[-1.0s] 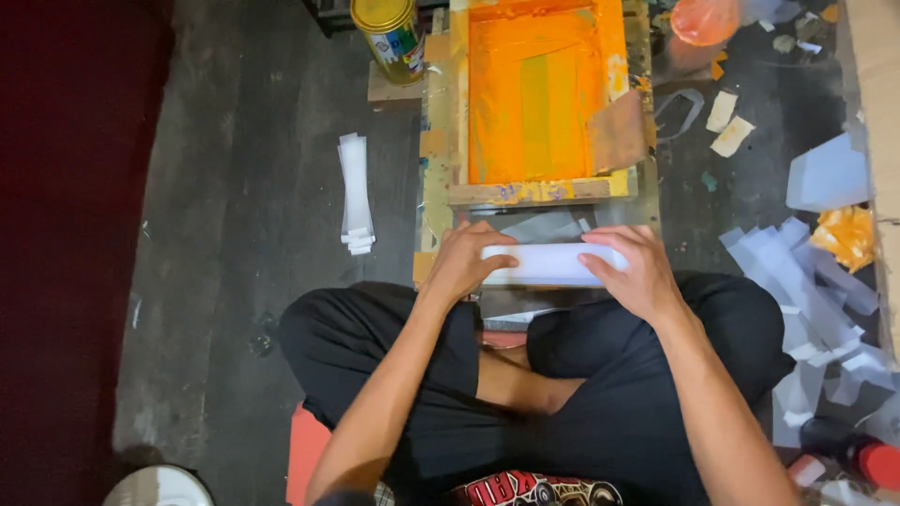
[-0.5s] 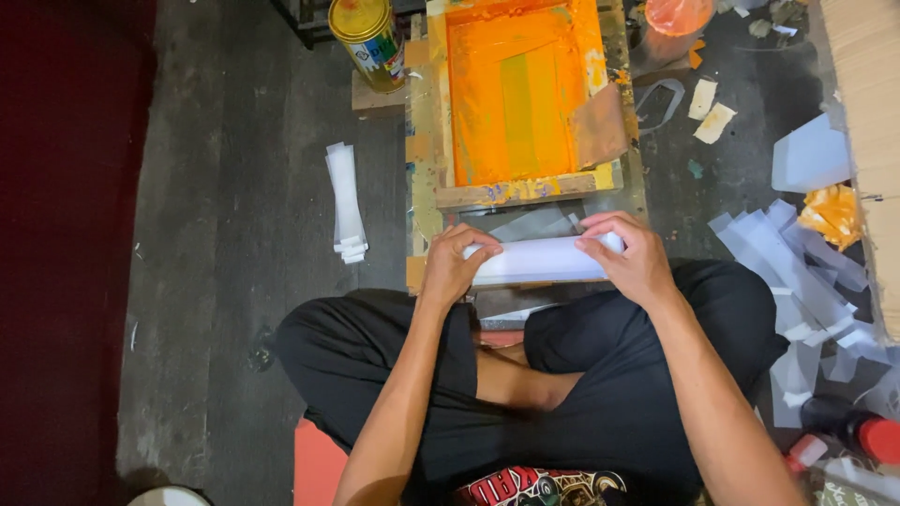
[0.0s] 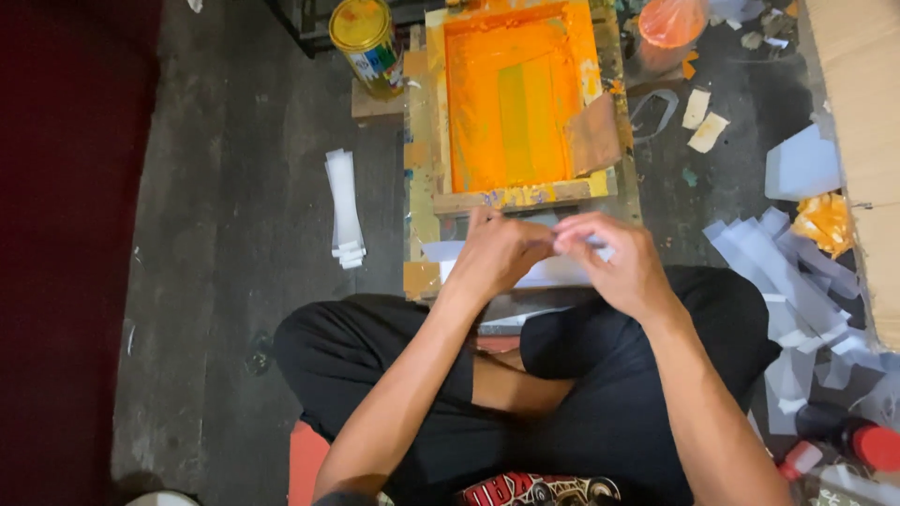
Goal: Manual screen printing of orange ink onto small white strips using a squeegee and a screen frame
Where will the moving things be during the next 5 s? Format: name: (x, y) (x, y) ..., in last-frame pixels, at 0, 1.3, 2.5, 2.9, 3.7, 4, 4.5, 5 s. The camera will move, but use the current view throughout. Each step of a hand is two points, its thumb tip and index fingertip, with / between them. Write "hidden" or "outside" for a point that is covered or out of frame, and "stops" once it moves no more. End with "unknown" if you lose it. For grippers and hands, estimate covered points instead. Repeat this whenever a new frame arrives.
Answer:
stack of white strips: (517, 266) (517, 266) (517, 266) (517, 266) (526, 281) (529, 277) (527, 266) (535, 248)
single translucent white strip: hidden (571, 224) (514, 154) (516, 185) hidden hidden hidden hidden
wooden screen frame with orange ink: (517, 104) (514, 91) (519, 37) (518, 76) (516, 106) stops
left hand: (553, 249)/(544, 262) (436, 198)/(426, 170) (419, 116)/(397, 87) (438, 184)/(421, 164) (500, 316)/(504, 262) (482, 295)/(491, 268) (482, 283)/(480, 264) (523, 279)/(508, 220)
right hand: (553, 242)/(557, 246) (663, 223)/(626, 229) (531, 217)/(527, 211) (557, 246)/(534, 239) (566, 297)/(551, 266) (577, 295)/(573, 274) (579, 276)/(577, 260) (581, 281)/(563, 237)

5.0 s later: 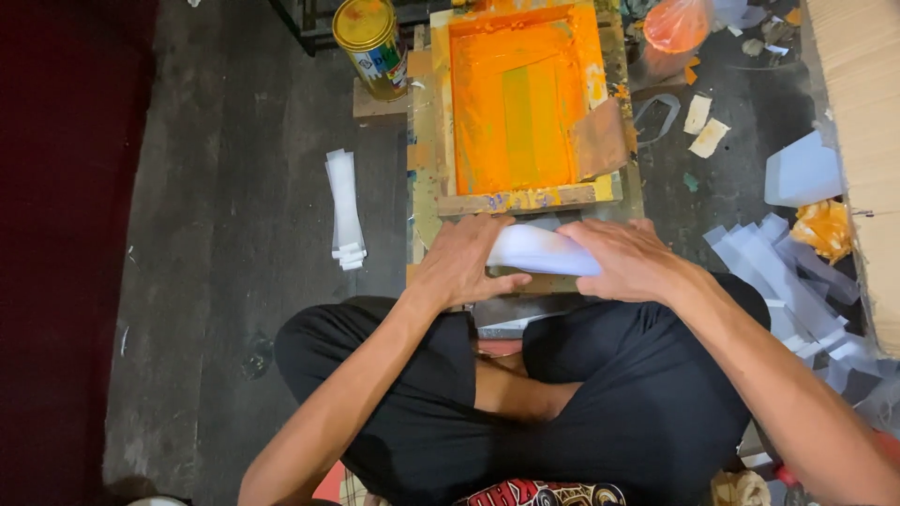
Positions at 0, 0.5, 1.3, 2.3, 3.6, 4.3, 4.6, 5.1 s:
stack of white strips: (540, 250) (537, 263) (530, 251) (531, 257) (527, 252) (525, 251) (526, 254) (527, 275)
left hand: (527, 281)/(512, 222) (513, 270)/(504, 231) (480, 262)/(462, 229) (473, 274)/(472, 242) (492, 272)/(499, 238) (489, 265)/(496, 233) (491, 271)/(496, 241) (492, 297)/(500, 260)
right hand: (584, 284)/(566, 240) (549, 292)/(553, 248) (576, 262)/(587, 226) (594, 263)/(575, 245) (569, 265)/(549, 234) (570, 264)/(551, 232) (570, 267)/(550, 234) (567, 293)/(550, 255)

